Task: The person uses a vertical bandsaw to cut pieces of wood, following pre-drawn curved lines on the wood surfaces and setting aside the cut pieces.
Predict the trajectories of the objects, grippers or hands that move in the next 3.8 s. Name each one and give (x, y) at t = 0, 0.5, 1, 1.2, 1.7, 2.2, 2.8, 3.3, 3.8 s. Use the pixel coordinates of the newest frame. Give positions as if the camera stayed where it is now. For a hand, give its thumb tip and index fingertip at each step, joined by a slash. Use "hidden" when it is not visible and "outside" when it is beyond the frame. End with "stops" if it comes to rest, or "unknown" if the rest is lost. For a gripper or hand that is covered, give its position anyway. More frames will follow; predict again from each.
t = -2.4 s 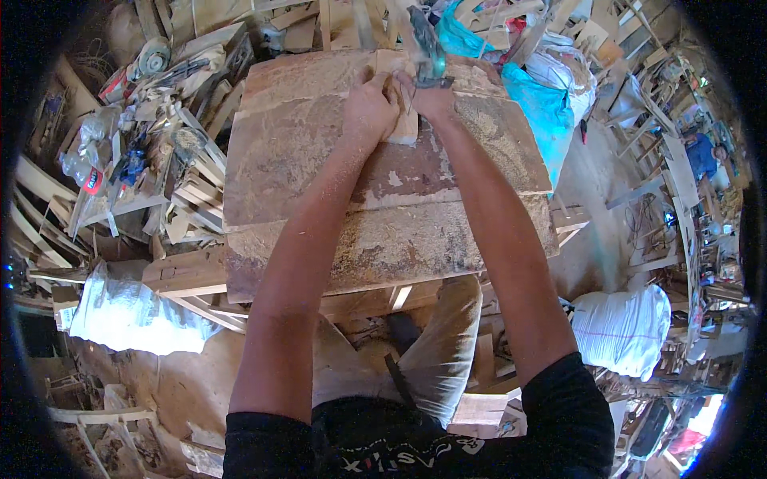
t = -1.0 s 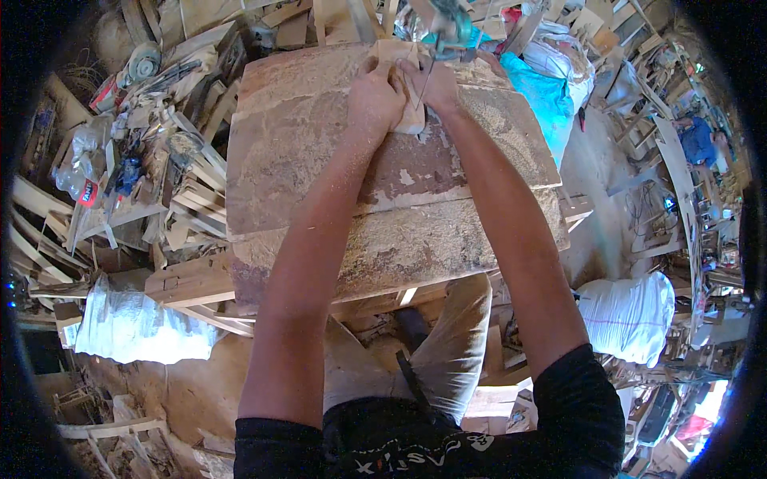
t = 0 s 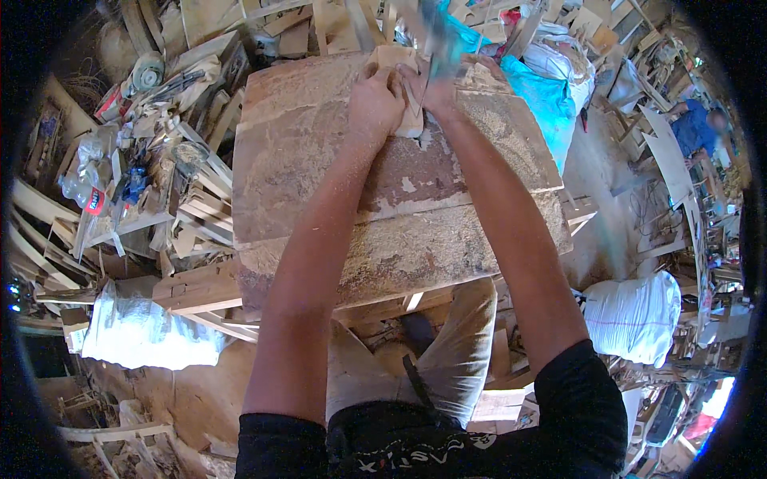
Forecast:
curved wooden block: (401, 91) (390, 92) (391, 95) (408, 94) (406, 85) (405, 83) (410, 83) (389, 85) (380, 82)
left hand: (396, 83)/(388, 76) (392, 79)/(382, 71) (394, 79)/(391, 67) (408, 79)/(403, 68) (405, 71)/(399, 64) (401, 74)/(393, 67) (409, 73)/(401, 64) (388, 76)/(381, 65) (380, 74)/(375, 62)
right hand: (395, 68)/(412, 62) (385, 67)/(408, 61) (399, 75)/(407, 72) (413, 70)/(414, 69) (414, 66)/(423, 65) (402, 61)/(413, 59) (407, 61)/(419, 66) (391, 72)/(398, 73) (396, 70)/(395, 64)

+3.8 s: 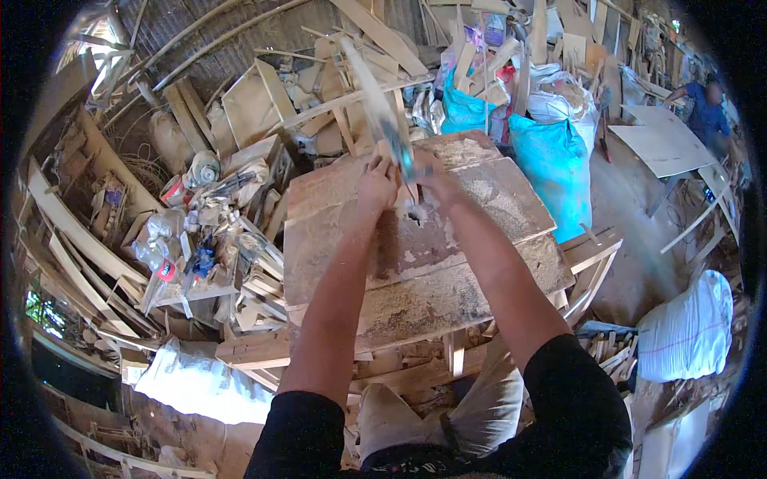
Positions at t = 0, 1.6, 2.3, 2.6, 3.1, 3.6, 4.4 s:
curved wooden block: (393, 174) (308, 271) (349, 328) (403, 342) (466, 401) (479, 319) (437, 283)
thin wooden offcut: (413, 190) (582, 356) hidden hidden hidden hidden hidden
left hand: (391, 167)/(387, 158) (314, 307)/(301, 277) (328, 369)/(325, 339) (371, 377)/(408, 346) (419, 413)/(455, 390) (332, 347)/(323, 325) (340, 246)/(332, 225)
right hand: (402, 162)/(402, 156) (578, 380)/(582, 375) (554, 308)/(557, 296) (549, 340)/(547, 320) (512, 393)/(509, 363) (503, 350)/(508, 331) (429, 348)/(445, 274)

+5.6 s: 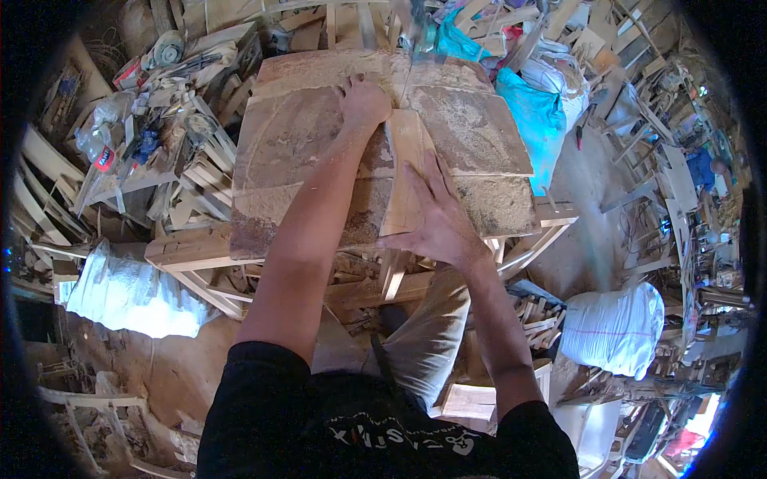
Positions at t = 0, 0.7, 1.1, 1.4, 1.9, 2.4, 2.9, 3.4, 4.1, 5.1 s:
curved wooden block: (409, 171) (407, 168) (405, 167) (406, 168) (410, 166) (412, 167) (415, 164) (414, 162) (415, 160) (411, 154)
right hand: (383, 248)/(414, 165) (380, 241)/(409, 162) (380, 239)/(406, 160) (377, 241)/(408, 162) (386, 240)/(407, 158) (396, 240)/(410, 157) (399, 238)/(413, 153) (397, 234)/(411, 151) (398, 229)/(413, 150) (395, 223)/(409, 143)

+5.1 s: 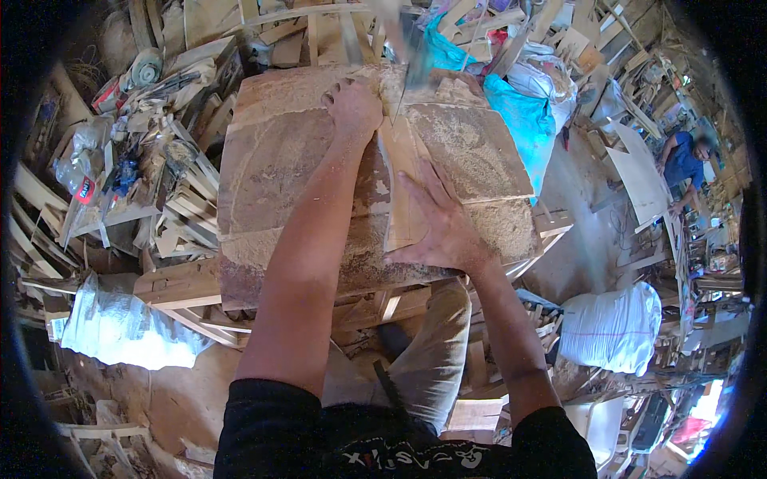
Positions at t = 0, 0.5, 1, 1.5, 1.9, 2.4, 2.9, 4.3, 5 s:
curved wooden block: (405, 180) (404, 177) (404, 176) (402, 177) (400, 174) (400, 169) (399, 165) (395, 163) (394, 158)
left hand: (372, 101)/(352, 89) (368, 95)/(356, 88) (369, 95)/(359, 86) (368, 94)/(356, 86) (367, 94)/(357, 86) (367, 90)/(360, 81) (371, 90)/(364, 80) (384, 92)/(375, 83) (384, 90)/(376, 80)
right hand: (394, 258)/(405, 173) (390, 257)/(405, 170) (389, 254)/(405, 168) (389, 250)/(403, 165) (387, 248)/(401, 163) (385, 245)/(401, 160) (382, 240)/(400, 158) (386, 236)/(422, 157) (382, 227)/(419, 150)

